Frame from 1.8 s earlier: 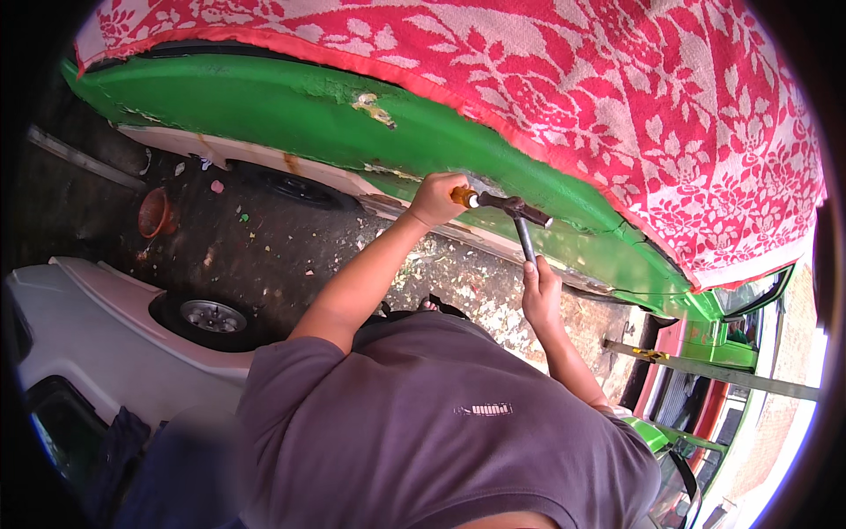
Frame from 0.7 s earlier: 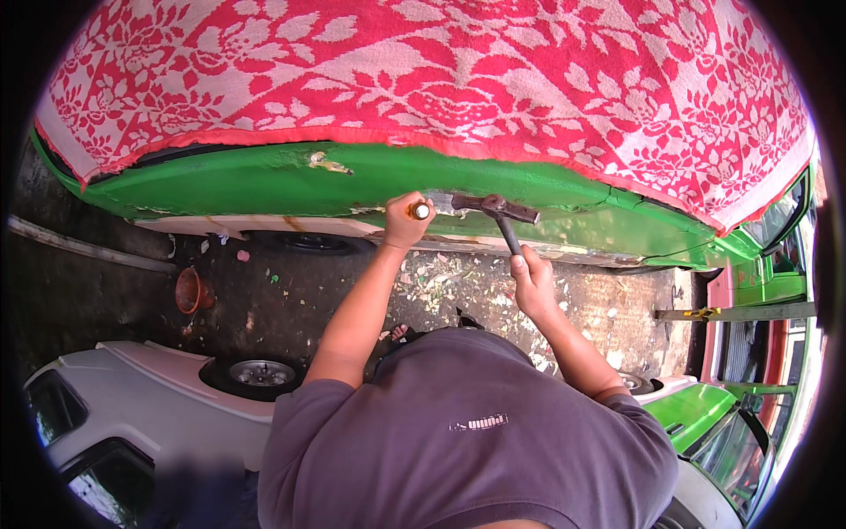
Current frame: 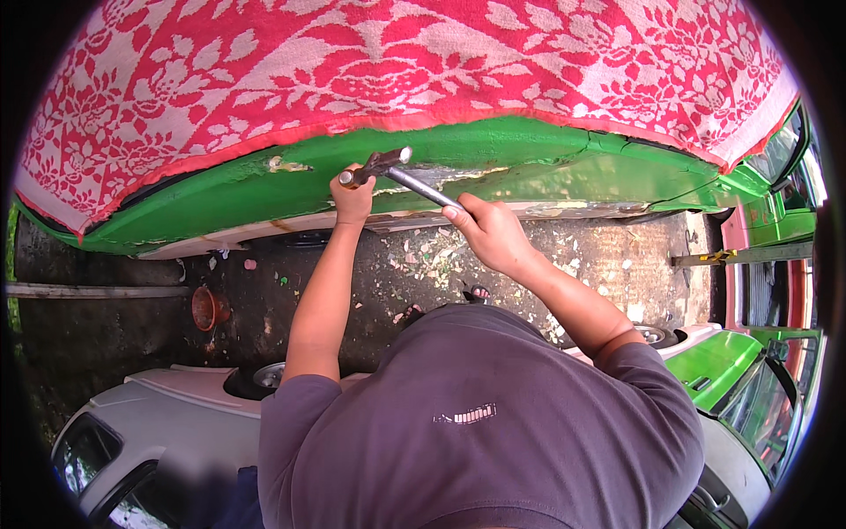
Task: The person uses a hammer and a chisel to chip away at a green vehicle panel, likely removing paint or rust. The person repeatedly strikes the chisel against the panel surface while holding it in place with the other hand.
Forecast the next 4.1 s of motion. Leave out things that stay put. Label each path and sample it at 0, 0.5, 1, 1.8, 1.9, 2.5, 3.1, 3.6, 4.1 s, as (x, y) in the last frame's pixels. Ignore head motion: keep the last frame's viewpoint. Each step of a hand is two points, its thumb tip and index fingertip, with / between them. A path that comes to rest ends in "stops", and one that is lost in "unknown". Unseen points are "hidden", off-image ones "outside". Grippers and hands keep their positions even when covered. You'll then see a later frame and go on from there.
metal hammer: (404, 180) (388, 196) (405, 184) (394, 168) (386, 178) (387, 168) (412, 153) (385, 155) (386, 155)
chisel with amber handle: (348, 181) (355, 196) (369, 184) (356, 183) (357, 181) (353, 178) (357, 178) (360, 172) (368, 174)
right hand: (447, 211)/(464, 220) (434, 215)/(454, 220) (443, 209)/(463, 216) (436, 196)/(461, 202) (431, 199)/(457, 203) (430, 191)/(452, 197) (435, 196)/(457, 204) (436, 186)/(439, 172) (431, 212)/(414, 179)

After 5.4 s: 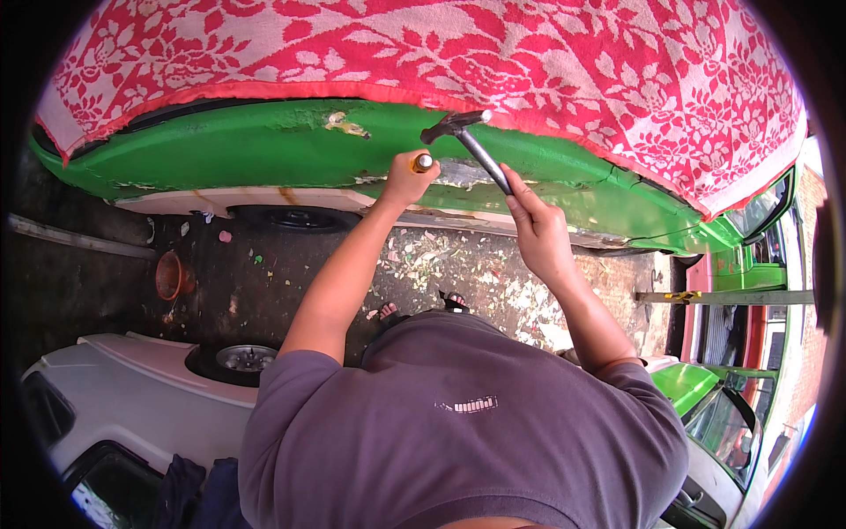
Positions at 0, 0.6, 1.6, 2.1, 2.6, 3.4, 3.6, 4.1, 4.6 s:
metal hammer: (476, 148) (467, 177) (536, 180) (529, 189) (438, 200) (404, 190) (402, 187) (394, 199) (405, 205)
chisel with amber handle: (419, 165) (423, 173) (352, 183) (348, 204) (316, 237) (294, 202) (292, 204) (283, 199) (292, 200)
left hand: (437, 164)/(425, 174) (442, 169)/(431, 176) (376, 169)/(369, 182) (369, 183)/(366, 198) (333, 225)/(333, 236) (310, 201)/(301, 209) (308, 202)/(300, 209) (298, 198)/(291, 205) (307, 199)/(299, 206)
right hand: (506, 202)/(500, 170) (509, 214)/(502, 182) (527, 217)/(530, 231) (519, 218)/(533, 234) (442, 210)/(446, 206) (419, 195)/(419, 183) (416, 193)/(419, 188) (405, 208)/(409, 206) (418, 213)/(418, 201)

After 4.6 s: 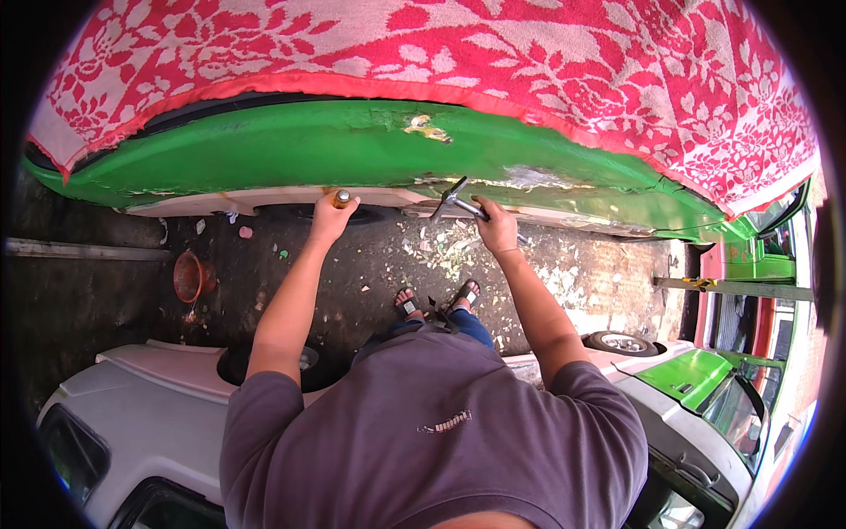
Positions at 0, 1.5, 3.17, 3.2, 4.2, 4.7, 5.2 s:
metal hammer: (463, 205) (472, 200) (477, 219) (480, 219) (468, 202) (471, 201) (485, 214)
chisel with amber handle: (340, 200) (339, 179) (375, 189) stops
left hand: (357, 199)/(347, 207) (350, 178)/(337, 180) (384, 193)/(371, 190) stops
right hand: (476, 213)/(476, 202) (472, 203)/(477, 200) (467, 206)/(460, 212) (467, 206)/(461, 213) (463, 184)/(455, 190) (462, 186)/(457, 188) (477, 200)/(474, 198)

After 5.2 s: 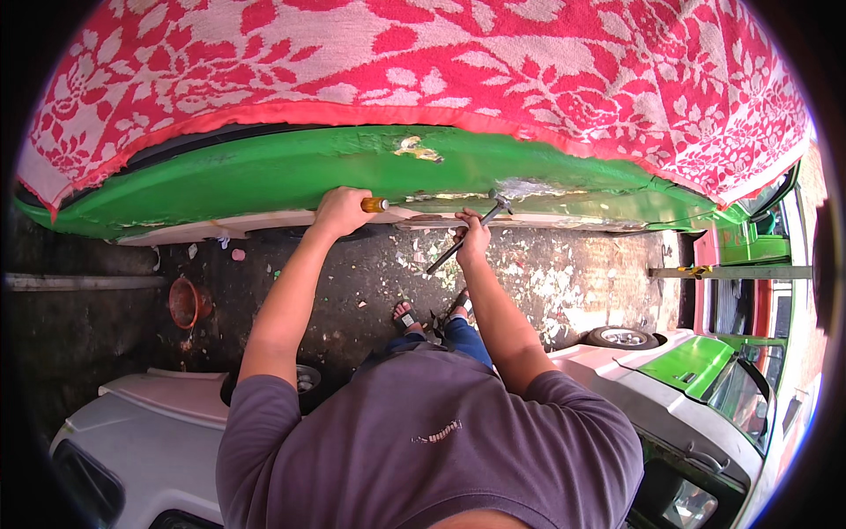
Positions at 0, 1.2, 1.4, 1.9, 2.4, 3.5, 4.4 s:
metal hammer: (478, 225) (474, 208) (473, 208) (468, 212) (465, 218) (576, 226) (561, 190)
chisel with amber handle: (370, 205) (369, 202) (368, 202) (370, 199) (370, 202) (457, 188) (455, 173)
left hand: (377, 210)/(366, 205) (375, 210)/(365, 203) (374, 209)/(365, 202) (375, 207)/(366, 201) (375, 207)/(365, 203) (475, 198)/(467, 194) (480, 182)/(468, 178)
right hand: (469, 211)/(466, 210) (466, 187)/(465, 200) (467, 186)/(465, 199) (468, 191)/(468, 198) (467, 193)/(466, 198) (571, 240)/(575, 221) (576, 229)/(580, 197)

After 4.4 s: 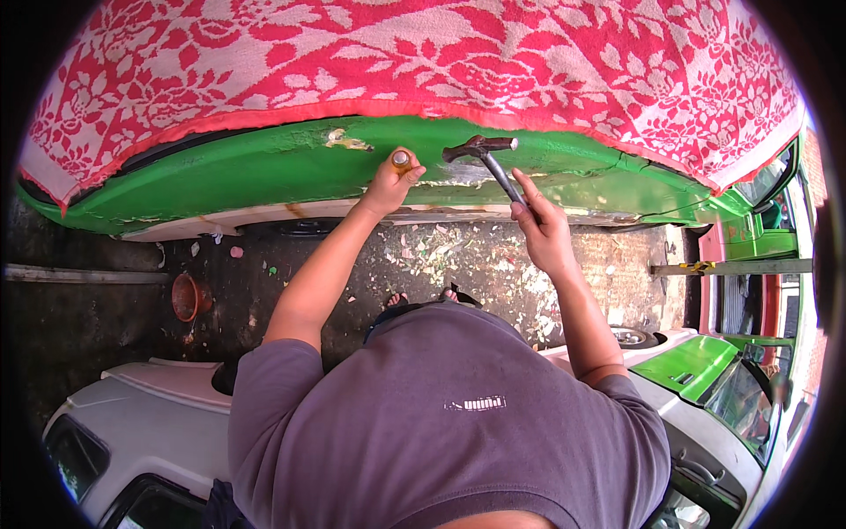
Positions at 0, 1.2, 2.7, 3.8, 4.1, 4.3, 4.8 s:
metal hammer: (496, 168) (462, 175) (497, 163) (500, 179) (504, 179) (503, 180) (484, 166)
chisel with amber handle: (400, 163) (422, 167) (430, 202) (384, 175) (388, 176) (389, 176) (406, 179)
left hand: (424, 170)/(415, 167) (440, 180)/(428, 174) (448, 205)/(435, 197) (400, 185)/(397, 179) (402, 186)/(399, 181) (404, 186)/(401, 182) (418, 189)/(416, 185)
right hand: (516, 208)/(516, 174) (497, 214)/(485, 177) (510, 211)/(512, 174) (512, 222)/(516, 191) (515, 222)/(519, 192) (514, 225)/(517, 194) (500, 222)/(494, 184)

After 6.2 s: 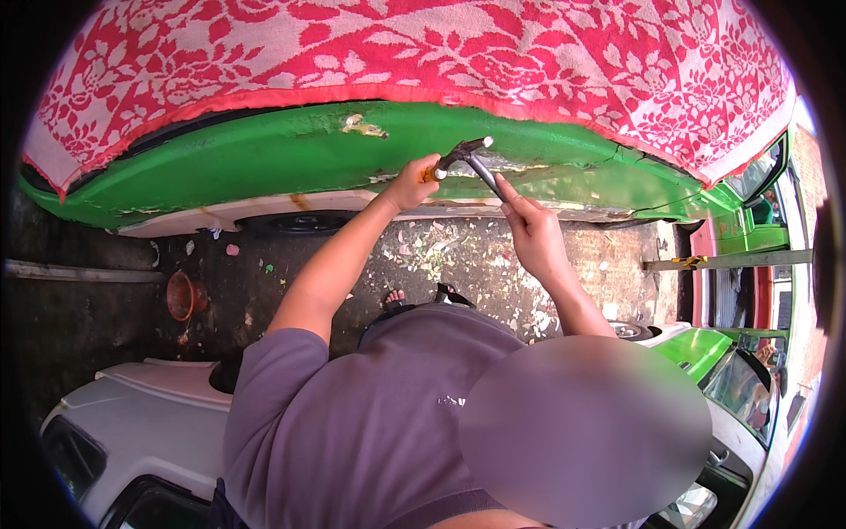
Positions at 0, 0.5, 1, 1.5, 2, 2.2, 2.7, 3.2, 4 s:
metal hammer: (480, 169) (496, 214) (532, 183) (526, 188) (508, 221) (484, 231) (498, 232) (498, 219) (497, 149)
chisel with amber handle: (430, 175) (457, 219) (450, 224) (440, 220) (434, 210) (433, 210) (450, 208) (443, 198) (433, 160)
left hand: (436, 185)/(439, 176) (464, 221)/(459, 211) (453, 226)/(453, 217) (444, 221)/(444, 213) (444, 211)/(440, 202) (444, 209)/(439, 202) (456, 210)/(451, 203) (455, 198)/(446, 192) (443, 167)/(439, 164)
right hand: (512, 212)/(505, 178) (520, 243)/(517, 214) (540, 226)/(546, 195) (533, 230)/(537, 202) (518, 256)/(522, 227) (507, 263)/(506, 233) (524, 263)/(519, 236) (523, 250)/(520, 221) (515, 198)/(511, 164)

